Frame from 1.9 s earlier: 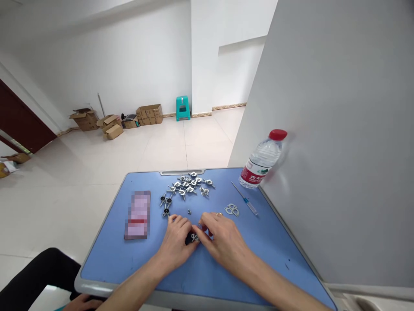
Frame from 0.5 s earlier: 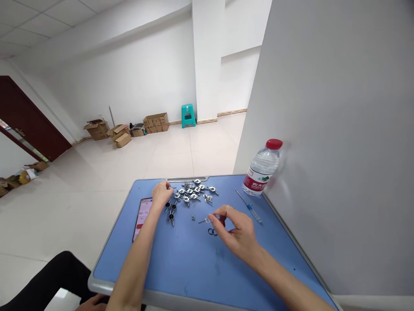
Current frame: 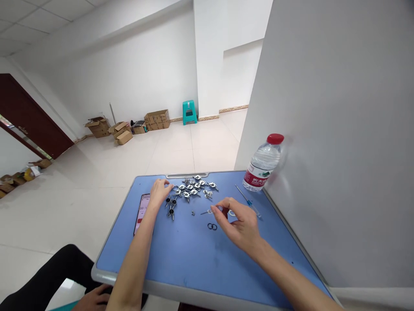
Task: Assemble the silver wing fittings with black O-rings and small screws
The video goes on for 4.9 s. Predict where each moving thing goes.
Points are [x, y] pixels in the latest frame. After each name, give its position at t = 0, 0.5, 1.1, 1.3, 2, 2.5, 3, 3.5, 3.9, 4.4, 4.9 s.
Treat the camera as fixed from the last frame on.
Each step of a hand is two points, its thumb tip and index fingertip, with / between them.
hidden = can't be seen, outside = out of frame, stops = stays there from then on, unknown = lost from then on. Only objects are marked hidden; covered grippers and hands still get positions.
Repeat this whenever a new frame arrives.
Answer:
small red and clear screwdriver: [211, 211] [209, 212] [211, 209] [211, 209] [215, 206] [215, 205] [212, 198] [212, 201] [211, 201] [220, 203] [227, 207]
silver fitting body with black center: [171, 213] [170, 217] [189, 241] [189, 242] [197, 240] [196, 238] [194, 236] stops
left hand: [171, 185]/[170, 185] [174, 219]/[173, 215] [184, 237]/[184, 231] [180, 241]/[185, 234] [205, 246]/[197, 235] [194, 242]/[200, 235] [194, 242]/[197, 233] [187, 213]/[193, 212] [192, 212]/[197, 212] [183, 206]/[191, 206] [188, 209]/[195, 212]
right hand: [215, 205]/[218, 216] [212, 208]/[216, 217] [211, 205]/[216, 213] [212, 204]/[217, 211] [215, 201]/[220, 209] [214, 198]/[218, 204] [217, 192]/[214, 194] [215, 192]/[214, 196] [214, 194]/[214, 197] [221, 189]/[219, 192] [223, 189]/[221, 192]

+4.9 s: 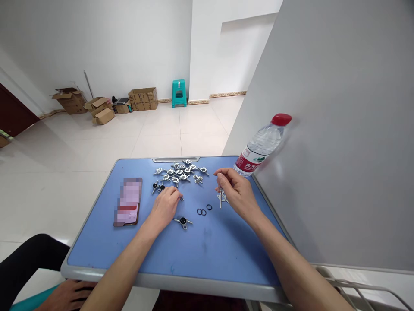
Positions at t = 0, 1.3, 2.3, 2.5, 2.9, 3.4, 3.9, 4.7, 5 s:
silver fitting body with black center: [155, 186] [155, 186] [156, 186] [155, 188] [157, 192] [159, 197] [161, 202] hidden hidden
silver fitting body with black center: [162, 187] [162, 187] [162, 187] [162, 188] [163, 192] [163, 196] [167, 200] hidden hidden
left hand: [176, 196]/[183, 199] [187, 205]/[192, 207] [156, 185]/[163, 182] [159, 187]/[163, 182] [163, 195]/[168, 189] [166, 199]/[170, 193] [170, 203]/[173, 197] [174, 198]/[178, 200] [174, 198]/[178, 200]
right hand: [218, 175]/[215, 178] [215, 178]/[212, 181] [215, 178]/[212, 181] [214, 179]/[211, 183] [213, 180]/[211, 184] [212, 180]/[211, 184] [213, 179]/[212, 182] [230, 175]/[227, 179] [210, 179]/[208, 178]

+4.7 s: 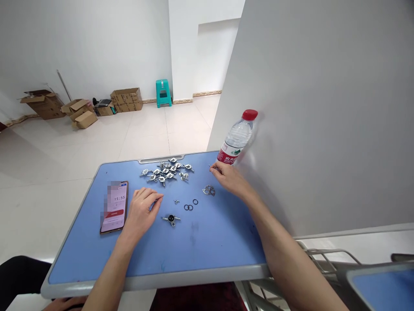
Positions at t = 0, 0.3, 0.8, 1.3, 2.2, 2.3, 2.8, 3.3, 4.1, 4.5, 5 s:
silver disc with lever: hidden hidden hidden [185, 187] [178, 202] [175, 211] [175, 215] stops
silver disc with lever: [184, 176] [184, 176] [182, 176] [183, 186] stops
left hand: [161, 198]/[164, 199] [160, 197]/[164, 200] [159, 197]/[163, 199] [162, 203]/[168, 204] [172, 220]/[172, 221] [172, 219]/[172, 222] [171, 219]/[175, 220] [172, 218]/[174, 218] [169, 216]/[175, 215] [164, 206]/[169, 208] [164, 205]/[168, 208]
right hand: [212, 170]/[210, 174] [194, 175]/[193, 174] [184, 181]/[181, 178] [192, 190]/[191, 185] [187, 200]/[190, 206] [183, 207]/[186, 213] [189, 206]/[184, 215] [185, 209]/[185, 213] [202, 179]/[199, 182] [214, 186]/[213, 188] [212, 192]/[214, 193]

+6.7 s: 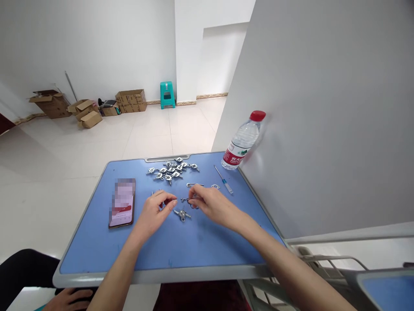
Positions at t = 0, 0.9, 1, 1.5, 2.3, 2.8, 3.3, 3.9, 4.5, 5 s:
oval silver retaining plate: [187, 200] [177, 202] [178, 202] [184, 203] [182, 212] stops
left hand: [175, 200]/[178, 204] [176, 201]/[171, 210] [176, 201]/[173, 210] [179, 217]/[180, 208] [181, 217]/[181, 214] stops
right hand: [193, 200]/[191, 202] [189, 203]/[181, 207] [189, 204]/[181, 208] [192, 204]/[191, 209] [197, 211]/[194, 219] [196, 212]/[193, 216] [195, 216]/[197, 220] stops

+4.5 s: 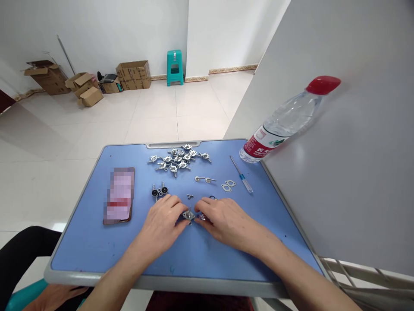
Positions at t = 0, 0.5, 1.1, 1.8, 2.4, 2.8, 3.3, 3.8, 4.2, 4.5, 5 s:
small red and clear screwdriver: [202, 217] [201, 220] [200, 225] [202, 227] [202, 217] [200, 218] [202, 214] [200, 217] [200, 218] [200, 220] [213, 206]
right hand: [200, 217]/[203, 218] [202, 218]/[204, 221] [203, 221]/[200, 225] [204, 222]/[197, 226] [207, 214]/[205, 219] [206, 215]/[205, 222] [204, 216]/[202, 221] [203, 216]/[197, 219] [203, 219]/[207, 225] [203, 220]/[206, 226] [208, 207]/[206, 214]

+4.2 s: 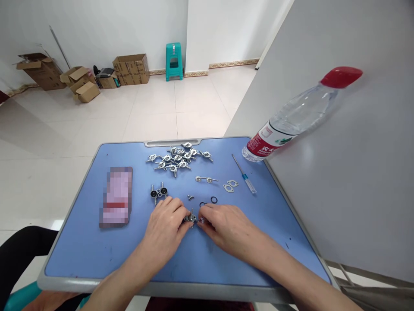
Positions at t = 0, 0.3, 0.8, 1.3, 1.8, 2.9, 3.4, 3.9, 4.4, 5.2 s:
small red and clear screwdriver: [201, 220] [201, 222] [214, 208] [224, 198] [217, 195] hidden [211, 200] [213, 214] [214, 217] [213, 221]
small silver screw: hidden [192, 197] [192, 197] [192, 197] [192, 197] [191, 198] [198, 200] [196, 218] stops
right hand: [204, 221]/[208, 228] [204, 223]/[208, 229] [209, 209]/[208, 216] [219, 197]/[213, 202] [212, 195]/[207, 199] [198, 196]/[193, 198] [202, 200]/[197, 203] [198, 219]/[197, 224] [200, 216]/[193, 220] [203, 219]/[199, 220]

